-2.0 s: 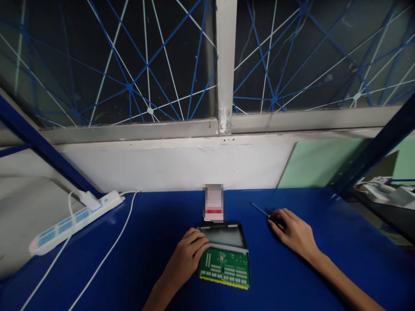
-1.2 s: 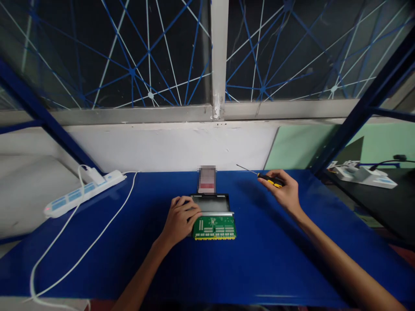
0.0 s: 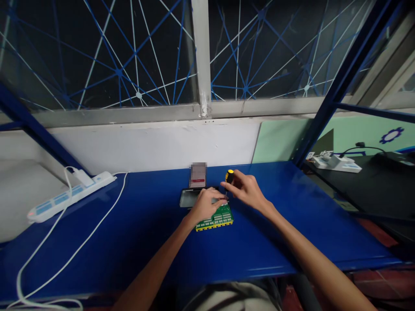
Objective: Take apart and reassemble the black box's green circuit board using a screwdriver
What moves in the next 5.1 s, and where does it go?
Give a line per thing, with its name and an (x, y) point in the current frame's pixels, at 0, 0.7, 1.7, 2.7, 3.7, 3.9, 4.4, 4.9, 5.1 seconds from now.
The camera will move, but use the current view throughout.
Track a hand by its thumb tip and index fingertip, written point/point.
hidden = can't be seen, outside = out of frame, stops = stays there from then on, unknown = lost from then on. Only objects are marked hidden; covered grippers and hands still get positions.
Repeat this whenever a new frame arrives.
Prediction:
right hand: (223, 184)/(233, 186) (220, 192)/(228, 191) (220, 193)/(221, 187) (221, 192)/(220, 187) (221, 192)/(220, 187) (221, 192)/(220, 186) (222, 190)/(225, 191) stops

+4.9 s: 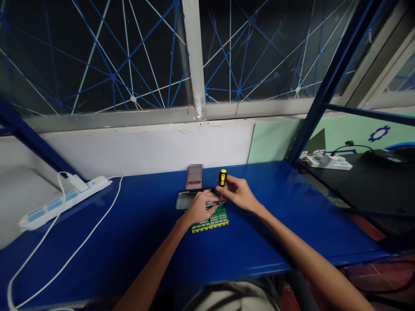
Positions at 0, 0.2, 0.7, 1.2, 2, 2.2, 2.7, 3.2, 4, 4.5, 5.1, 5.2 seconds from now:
black and yellow screwdriver: (222, 181) (221, 183) (231, 174) (252, 161) (211, 193) (209, 195) stops
left hand: (217, 206)/(224, 205) (216, 206)/(223, 205) (221, 201)/(224, 200) (233, 194)/(237, 193) (213, 217)/(214, 215) (212, 219)/(212, 218) (212, 220)/(208, 219) (213, 221)/(207, 220) (212, 221)/(206, 220) (211, 221)/(203, 223) (211, 221)/(207, 221) (211, 219)/(211, 220)
right hand: (218, 189)/(219, 189) (217, 190)/(221, 191) (226, 179)/(225, 175) (245, 164)/(247, 164) (206, 203)/(213, 205) (204, 205)/(212, 208) (199, 209)/(210, 205) (201, 211)/(207, 206) (203, 210)/(204, 201) (201, 214)/(208, 206) (202, 212)/(207, 206) (203, 211)/(208, 206)

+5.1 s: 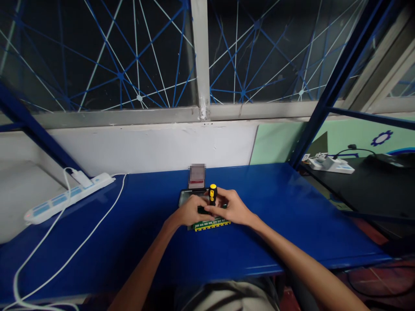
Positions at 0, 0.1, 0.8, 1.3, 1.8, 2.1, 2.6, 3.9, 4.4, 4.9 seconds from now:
black and yellow screwdriver: (212, 196) (212, 196) (213, 198) (214, 199) (214, 196) (214, 194) (230, 178) (197, 184) (198, 187) (195, 190)
left hand: (214, 219)/(210, 219) (214, 218)/(214, 218) (214, 218)/(213, 220) (214, 219)/(212, 219) (216, 219)/(214, 218) (217, 218)/(215, 217) (216, 208)/(215, 209) (199, 207)/(201, 206) (198, 208)/(200, 208) (200, 208)/(199, 210)
right hand: (207, 210)/(211, 204) (207, 209)/(212, 205) (207, 209)/(209, 203) (207, 208)/(208, 201) (207, 208)/(209, 204) (208, 204)/(211, 204) (223, 183)/(223, 180) (191, 193)/(198, 195) (192, 195)/(199, 198) (193, 200)/(196, 199)

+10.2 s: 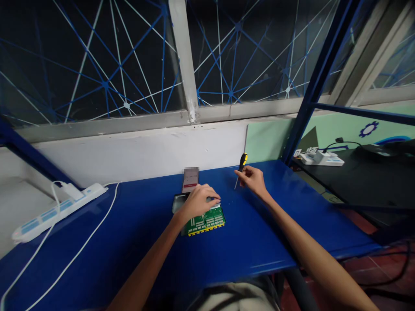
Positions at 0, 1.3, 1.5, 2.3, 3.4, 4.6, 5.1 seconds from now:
black and yellow screwdriver: (241, 167) (234, 191) (234, 190) hidden hidden hidden (239, 205)
green circuit board with yellow ports: (206, 221) (206, 221) (206, 221) (205, 193) (205, 192) (204, 195) (205, 192)
left hand: (220, 201)/(221, 202) (199, 241)/(201, 216) (200, 237)/(201, 215) (202, 203)/(201, 186) (198, 200)/(196, 189) (193, 189)/(196, 193) (191, 189)/(192, 203)
right hand: (236, 171)/(244, 178) (233, 195)/(242, 196) (232, 194)/(242, 196) (219, 201)/(218, 182) (218, 194)/(216, 186) (219, 193)/(217, 190) (223, 185)/(220, 185)

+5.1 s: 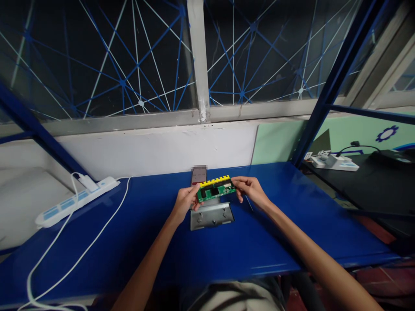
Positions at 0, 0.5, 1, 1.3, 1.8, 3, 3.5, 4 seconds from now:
green circuit board with yellow ports: (215, 189) (217, 190) (214, 188) (213, 188) (216, 185) (215, 217) stops
left hand: (201, 185)/(202, 199) (202, 187)/(202, 205) (199, 183)/(203, 192) (197, 182)/(202, 192) (203, 187)/(206, 183) (202, 231)/(206, 210) stops
right hand: (233, 182)/(230, 183) (233, 182)/(230, 183) (234, 183)/(232, 170) (232, 186)/(231, 173) (232, 182)/(230, 184) (230, 228)/(225, 205) stops

